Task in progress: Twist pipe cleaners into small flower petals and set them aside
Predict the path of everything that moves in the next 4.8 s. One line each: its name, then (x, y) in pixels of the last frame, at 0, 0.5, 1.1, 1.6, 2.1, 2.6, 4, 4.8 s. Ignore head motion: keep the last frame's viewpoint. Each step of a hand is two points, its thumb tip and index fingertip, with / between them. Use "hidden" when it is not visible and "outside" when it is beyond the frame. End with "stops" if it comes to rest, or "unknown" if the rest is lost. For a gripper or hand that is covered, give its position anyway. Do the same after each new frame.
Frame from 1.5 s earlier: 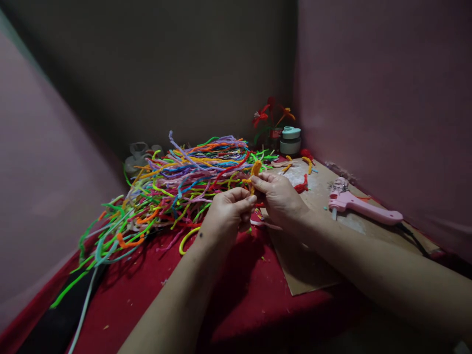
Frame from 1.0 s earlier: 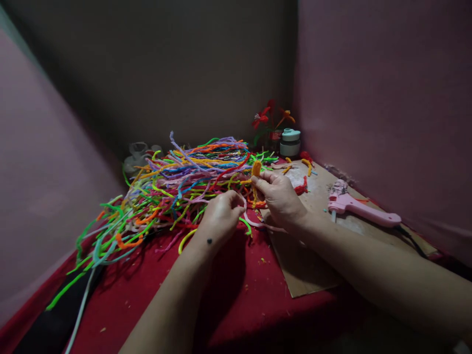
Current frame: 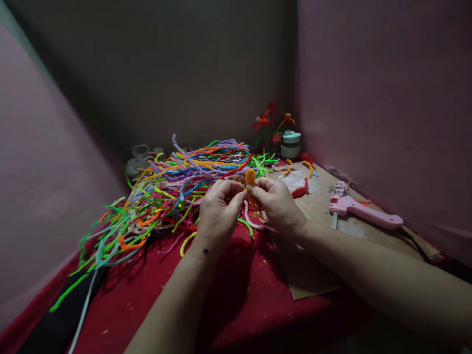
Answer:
left hand: (246, 193)/(246, 193) (248, 192)/(245, 204) (256, 195)/(250, 194) (248, 193)/(244, 190) (241, 197)/(250, 198) (244, 198)/(242, 206) (248, 203)/(248, 214) (250, 203)/(252, 206)
right hand: (246, 187)/(249, 194) (245, 189)/(250, 198) (244, 191)/(243, 188) (244, 191)/(244, 193) (246, 192)/(252, 197) (245, 195)/(242, 198) (251, 195)/(250, 198) (242, 194)/(246, 195)

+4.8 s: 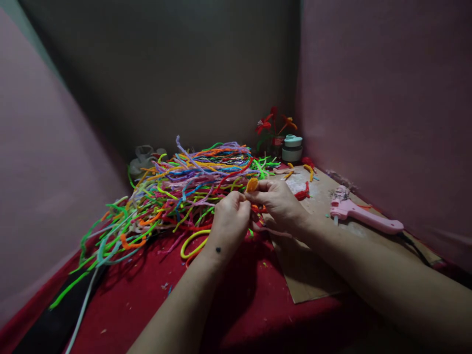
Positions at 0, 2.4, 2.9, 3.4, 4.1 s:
orange pipe cleaner petal: (310, 171) hidden (294, 155) (250, 191) (255, 202)
left hand: (251, 204)/(253, 208) (246, 194)/(244, 202) (252, 198)/(249, 200) (252, 198)/(254, 205) (263, 206)/(254, 213)
right hand: (244, 195)/(247, 196) (307, 167)/(306, 163) (289, 152)/(290, 152) (251, 183)/(256, 182) (249, 192)/(256, 194)

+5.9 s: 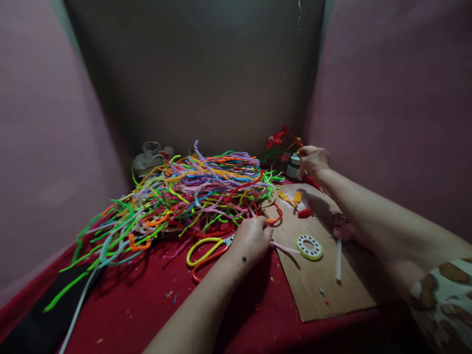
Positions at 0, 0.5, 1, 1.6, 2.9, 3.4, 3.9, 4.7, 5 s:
orange pipe cleaner petal: (301, 163) (294, 167) (296, 177) (299, 195) stops
long orange pipe cleaner: hidden hidden hidden hidden (177, 146) (253, 195) (270, 186) (247, 198) (251, 198)
left hand: (268, 228)/(270, 238) (268, 227)/(269, 233) (266, 226)/(267, 232) (212, 176)/(215, 173) (23, 100)/(24, 95) (186, 162)/(186, 161) (222, 179)/(223, 171) (205, 178)/(226, 176) (200, 175)/(221, 175)

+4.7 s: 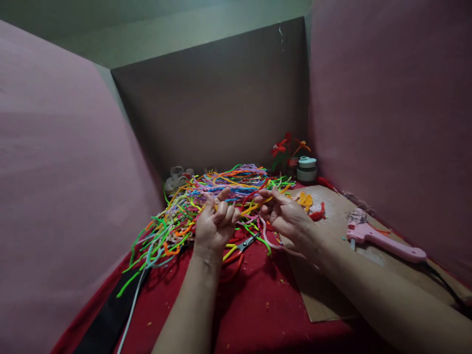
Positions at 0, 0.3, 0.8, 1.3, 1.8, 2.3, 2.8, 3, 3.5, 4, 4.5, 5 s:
long orange pipe cleaner: (249, 206) (252, 207) (245, 204) (241, 213) (237, 208) (246, 207) (250, 208) (212, 208) (217, 207) (206, 209) (201, 207) (206, 204)
left hand: (213, 194)/(228, 190) (207, 192)/(224, 190) (193, 194)/(208, 194) (199, 199)/(198, 196) (194, 196)/(193, 193) (196, 199)/(194, 198) unknown
right hand: (271, 186)/(266, 191) (270, 186)/(263, 189) (275, 182)/(268, 194) (287, 181)/(289, 201) (286, 185)/(287, 197) (293, 181)/(298, 192) (284, 185)/(286, 194) (277, 186)/(273, 187) (275, 184)/(267, 194) (257, 205)/(257, 207) (255, 214)/(253, 207) (253, 216)/(254, 219)

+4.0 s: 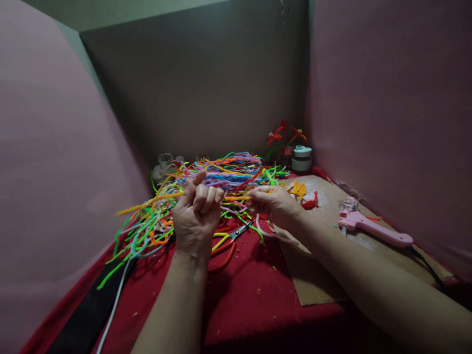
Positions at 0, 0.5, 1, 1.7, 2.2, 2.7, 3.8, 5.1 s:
long orange pipe cleaner: (193, 196) (188, 193) (194, 190) (218, 182) (215, 183) (215, 192) (211, 192) (217, 191)
left hand: (190, 178)/(203, 172) (232, 187)/(235, 190) (239, 192)/(238, 201) (247, 199)/(242, 209) (236, 190)/(235, 199) (219, 183)/(220, 187) (205, 179)/(208, 184) (214, 186)/(218, 186)
right hand: (250, 192)/(249, 195) (248, 201)/(245, 194) (245, 203)/(247, 206) (247, 218)/(251, 218) (244, 218)/(243, 218) (243, 220)/(244, 222) (242, 218)/(242, 220) (249, 206)/(240, 211)

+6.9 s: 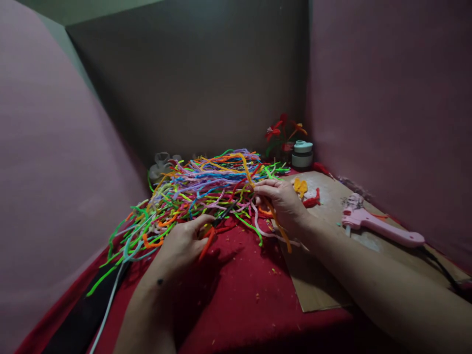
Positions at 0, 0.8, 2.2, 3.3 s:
scissors with yellow and red handles: (215, 223) (224, 213) (214, 213) (227, 238)
left hand: (214, 235)/(217, 223) (216, 222)/(224, 205) (212, 222)/(217, 208) (236, 221)/(240, 221)

